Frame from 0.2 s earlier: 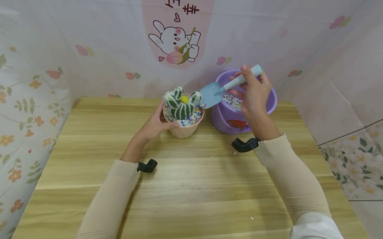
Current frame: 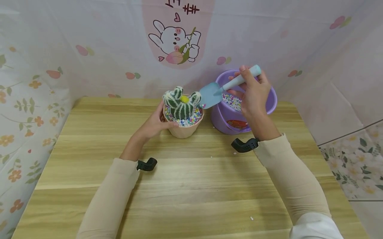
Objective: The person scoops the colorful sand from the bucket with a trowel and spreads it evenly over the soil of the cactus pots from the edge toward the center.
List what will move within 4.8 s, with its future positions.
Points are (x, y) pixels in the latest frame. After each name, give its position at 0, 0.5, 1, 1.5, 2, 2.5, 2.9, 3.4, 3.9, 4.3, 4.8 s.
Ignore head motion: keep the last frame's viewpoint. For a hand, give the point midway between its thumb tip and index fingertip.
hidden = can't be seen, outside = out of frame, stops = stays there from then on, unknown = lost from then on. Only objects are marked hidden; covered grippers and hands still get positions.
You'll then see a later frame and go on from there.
light blue trowel: (224, 88) (220, 87) (217, 87) (226, 80) (244, 73) (254, 76) (251, 82) (247, 86) (247, 87) (248, 89) (249, 91)
right hand: (245, 67) (240, 69) (235, 70) (250, 59) (273, 53) (284, 54) (277, 59) (265, 64) (263, 69) (264, 72) (271, 73)

